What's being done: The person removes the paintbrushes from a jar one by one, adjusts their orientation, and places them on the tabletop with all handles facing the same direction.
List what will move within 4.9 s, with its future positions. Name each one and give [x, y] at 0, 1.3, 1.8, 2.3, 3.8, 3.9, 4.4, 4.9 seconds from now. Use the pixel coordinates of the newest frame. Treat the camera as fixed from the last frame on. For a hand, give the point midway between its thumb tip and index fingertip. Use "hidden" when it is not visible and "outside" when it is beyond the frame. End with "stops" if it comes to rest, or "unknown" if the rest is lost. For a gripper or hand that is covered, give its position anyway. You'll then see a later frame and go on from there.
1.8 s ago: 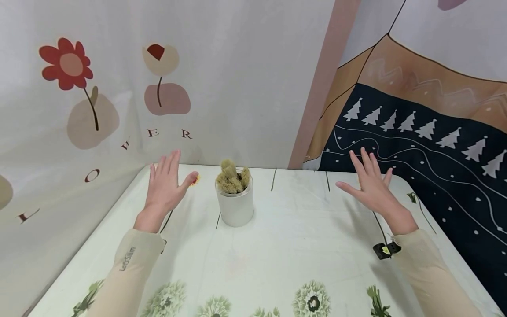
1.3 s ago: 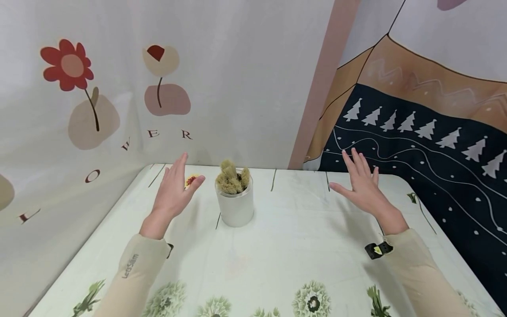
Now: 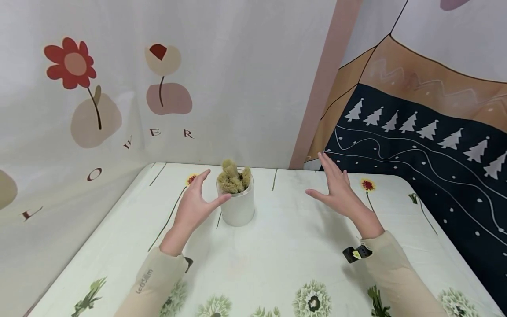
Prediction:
right hand: [306, 172] [262, 174] [250, 177] [242, 178] [241, 178] [242, 177] [237, 177] [237, 176]

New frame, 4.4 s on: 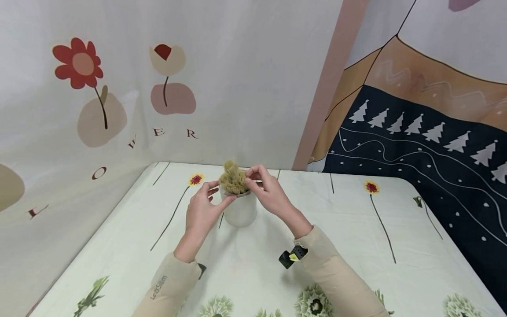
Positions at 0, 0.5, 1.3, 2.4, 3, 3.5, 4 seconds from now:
wide orange-handled paintbrush: [242, 179] [244, 180] [244, 182] [253, 172] [259, 166] [267, 163] [276, 162]
right hand: [240, 178] [240, 177] [241, 181] [256, 165] [264, 158] [275, 154] [284, 152]

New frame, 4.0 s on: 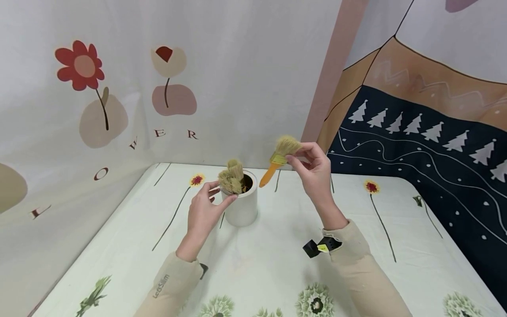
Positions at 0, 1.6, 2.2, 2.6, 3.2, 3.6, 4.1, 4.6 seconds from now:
wide orange-handled paintbrush: [276, 162] [287, 169] [283, 182] [281, 193] [279, 201] [278, 205] stops
right hand: [284, 152] [291, 159] [284, 166] [281, 175] [279, 185] [276, 190] stops

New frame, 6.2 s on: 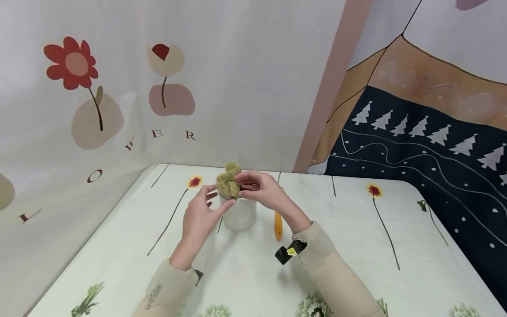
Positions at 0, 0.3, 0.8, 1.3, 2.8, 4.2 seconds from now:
narrow orange-handled paintbrush: [233, 188] [233, 189] [235, 190] [234, 188] [254, 167] [280, 168]
right hand: [229, 187] [227, 191] [231, 193] [231, 187] [255, 151] [280, 151]

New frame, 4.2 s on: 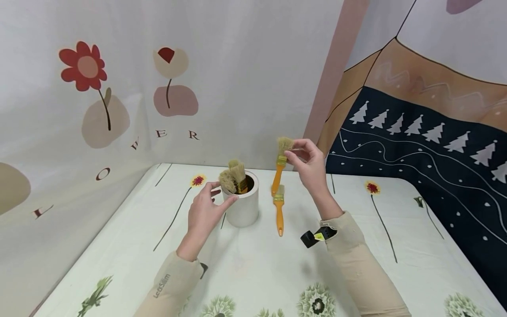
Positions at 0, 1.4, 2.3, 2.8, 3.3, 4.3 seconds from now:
narrow orange-handled paintbrush: [280, 165] [292, 185] [294, 197] [296, 202] [296, 204] [296, 207]
right hand: [281, 149] [289, 166] [291, 178] [291, 182] [292, 187] [294, 189]

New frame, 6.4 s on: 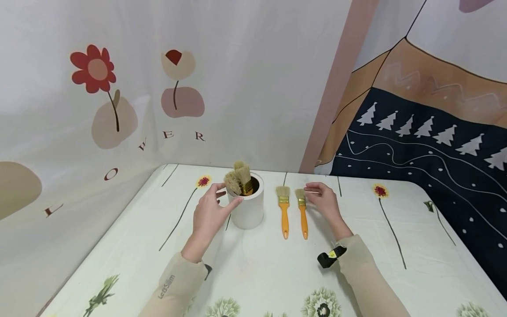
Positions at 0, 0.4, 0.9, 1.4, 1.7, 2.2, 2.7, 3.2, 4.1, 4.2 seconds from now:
right hand: [300, 189] [295, 189] [288, 189] [279, 189] [272, 190] [262, 189] [258, 185] [244, 185] [227, 188] [227, 188]

